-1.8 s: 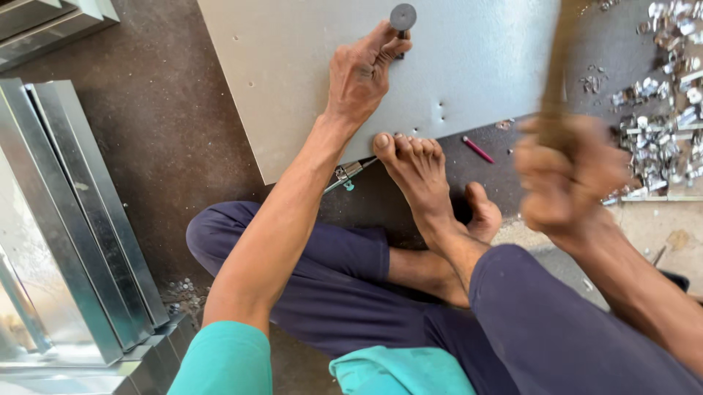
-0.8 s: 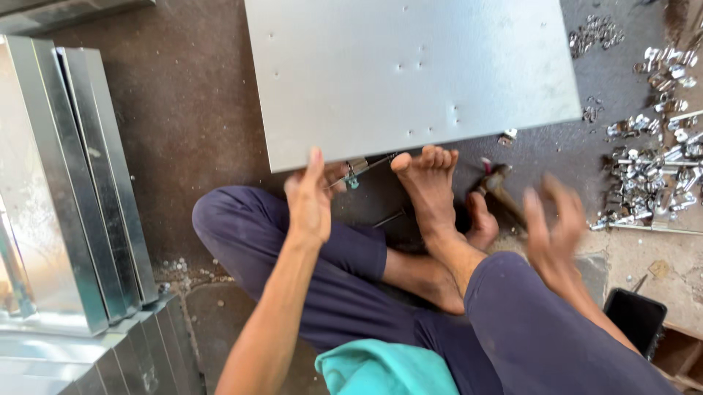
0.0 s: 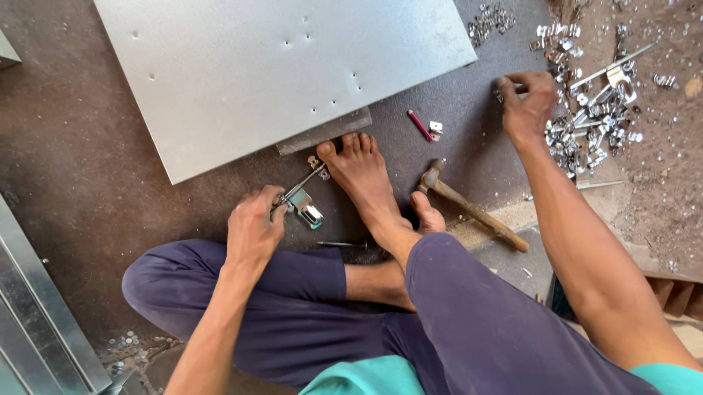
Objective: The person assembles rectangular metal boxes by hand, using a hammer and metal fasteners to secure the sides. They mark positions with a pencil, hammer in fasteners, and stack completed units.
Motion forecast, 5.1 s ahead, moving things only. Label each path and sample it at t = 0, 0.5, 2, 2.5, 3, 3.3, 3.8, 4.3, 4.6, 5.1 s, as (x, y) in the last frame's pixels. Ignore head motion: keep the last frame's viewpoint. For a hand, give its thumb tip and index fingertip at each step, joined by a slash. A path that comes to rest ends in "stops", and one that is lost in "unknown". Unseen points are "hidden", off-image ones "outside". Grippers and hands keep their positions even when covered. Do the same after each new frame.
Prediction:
galvanized sheet metal tray: (286, 66) (286, 66) (286, 66) (286, 66) (208, 81) (268, 29) (237, 51) (193, 15) (193, 8) (246, 68)
rectangular iron block: (324, 132) (324, 132) (324, 132) (324, 132) (324, 132) (324, 132) (324, 132) (324, 132) (293, 88) hidden
latch bolt rod with hasp: (299, 193) (275, 190) (243, 196) stops
small metal saddle clip: (500, 97) (500, 96) (307, 125) (301, 88) (292, 113) hidden hidden hidden hidden hidden
left hand: (282, 206)/(278, 189) (244, 215)/(237, 202) (291, 137)/(291, 129) (287, 97)/(283, 92) (166, 156)/(166, 149) (332, 105)/(358, 97) (278, 86)/(307, 112) (218, 50)/(233, 56) (203, 36)/(230, 44) (304, 143)/(306, 147)
right hand: (506, 81)/(512, 78) (509, 83)/(511, 79) (324, 122)/(325, 110) (310, 86)/(308, 69) (296, 126)/(295, 100) outside (310, 76)/(306, 89) (283, 134)/(292, 68) (277, 100)/(307, 68) (393, 80)/(397, 87)

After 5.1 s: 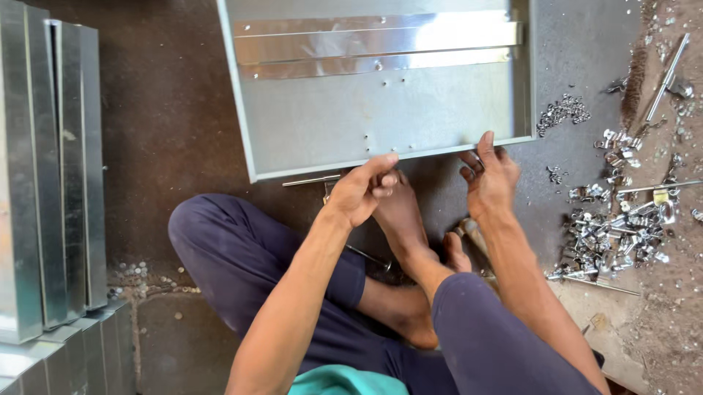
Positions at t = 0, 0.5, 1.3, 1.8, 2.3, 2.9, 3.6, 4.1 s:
galvanized sheet metal tray: (379, 75) (374, 80) (382, 77) (386, 76) (402, 70) (456, 72) (457, 84) (429, 73)
wooden-handled hammer: (477, 239) (477, 239) (469, 151) (531, 224) (568, 77) (490, 174) (565, 239) (506, 231)
left hand: (391, 156)/(389, 160) (386, 155)/(387, 149) (385, 129)/(372, 114) (385, 128)/(372, 113) (384, 123)/(388, 124) (412, 134)/(400, 116) (413, 133)/(396, 110) (434, 144)/(428, 146)
right hand: (492, 132)/(489, 139) (490, 197)/(498, 193) (465, 204)/(464, 215) (471, 203)/(483, 215) (486, 123)/(524, 113) (490, 224)/(485, 230) (502, 217)/(501, 228) (509, 262)/(519, 268)

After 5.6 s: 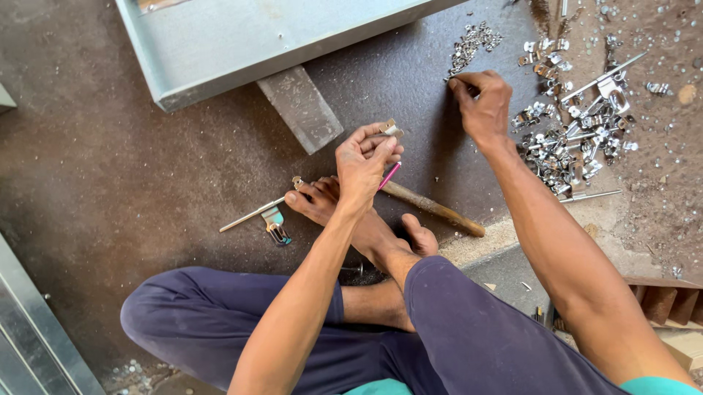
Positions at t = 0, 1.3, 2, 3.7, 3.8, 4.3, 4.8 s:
galvanized sheet metal tray: (280, 35) (280, 35) (280, 35) outside outside (286, 49) (302, 56)
small square metal catch plate: (390, 129) (361, 141) (368, 148) hidden hidden hidden hidden
left hand: (395, 138)/(391, 127) (352, 150)/(354, 145) (353, 158)/(352, 149) outside (197, 2)/outside (289, 168)/(280, 154) (292, 153)/(294, 153)
right hand: (455, 79)/(457, 73) (386, 107)/(383, 97) (371, 154)/(368, 139) outside (227, 4)/outside (308, 109)/(304, 108) (347, 120)/(359, 105)

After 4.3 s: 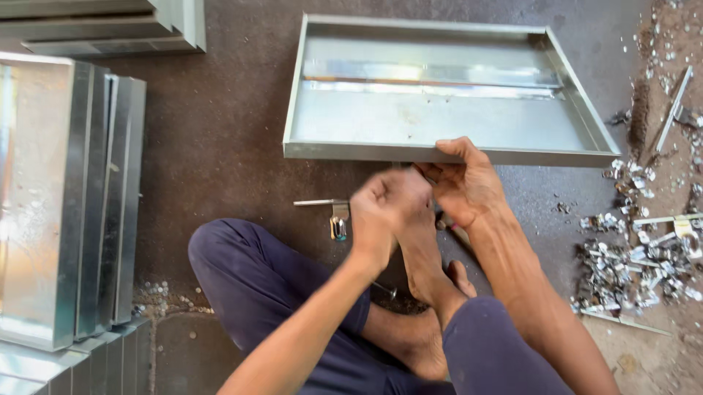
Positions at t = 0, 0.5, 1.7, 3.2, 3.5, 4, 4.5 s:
galvanized sheet metal tray: (437, 93) (438, 105) (433, 134) (469, 88) (458, 106) (451, 120) (447, 123)
wooden-handled hammer: (457, 233) (457, 233) (459, 207) (544, 247) (544, 247) (544, 247) (512, 242)
rectangular iron block: hidden hidden hidden (408, 169) (410, 199) stops
left hand: (413, 179)/(408, 165) (400, 171)/(400, 173) (396, 194)/(388, 178) (395, 82)/(410, 95) (399, 142)/(400, 148) (336, 121)/(322, 123) (363, 156)/(340, 141)
right hand: (444, 143)/(437, 141) (459, 166)/(470, 160) (471, 256)/(466, 258) (384, 152)/(396, 134) (414, 186)/(434, 153) (468, 198)/(478, 178) (522, 290)/(522, 286)

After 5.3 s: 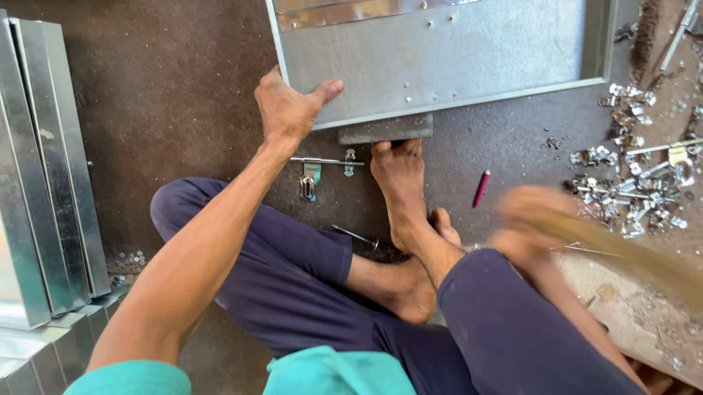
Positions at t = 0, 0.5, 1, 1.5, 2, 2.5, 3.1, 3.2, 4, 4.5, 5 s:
galvanized sheet metal tray: (439, 49) (428, 35) (407, 50) (429, 69) stops
wooden-handled hammer: (610, 244) (527, 179) (559, 183) (559, 183) (559, 183) (559, 183) (559, 183) (559, 183) hidden hidden hidden
latch bolt rod with hasp: (313, 169) (313, 169) (313, 169) (285, 156) (311, 151) (417, 38) (395, 25) (396, 23) (391, 16) (386, 15) (379, 12)
small metal saddle clip: (349, 162) (349, 162) (349, 162) (343, 155) (337, 149) (447, 50) (447, 37) (445, 32) (412, 21) (410, 23) (404, 24)
left hand: (339, 89)/(314, 77) (385, 135)/(374, 91) (296, 5)/(315, 46) (335, 182)/(341, 166) (321, 155)/(328, 142) (429, 66)/(428, 54) (450, 42)/(447, 40) (449, 37)/(446, 36) (411, 33)/(406, 26) (410, 32)/(406, 16) (404, 33)/(403, 23)
right hand: (385, 139)/(411, 126) (538, 216)/(554, 221) (417, 192)/(417, 186) (466, 201)/(460, 216) (570, 104)/(575, 101) (591, 46)/(593, 46) (565, 62)/(565, 64) (574, 53)/(578, 59) (419, 13)/(415, 10) (410, 16)/outside outside

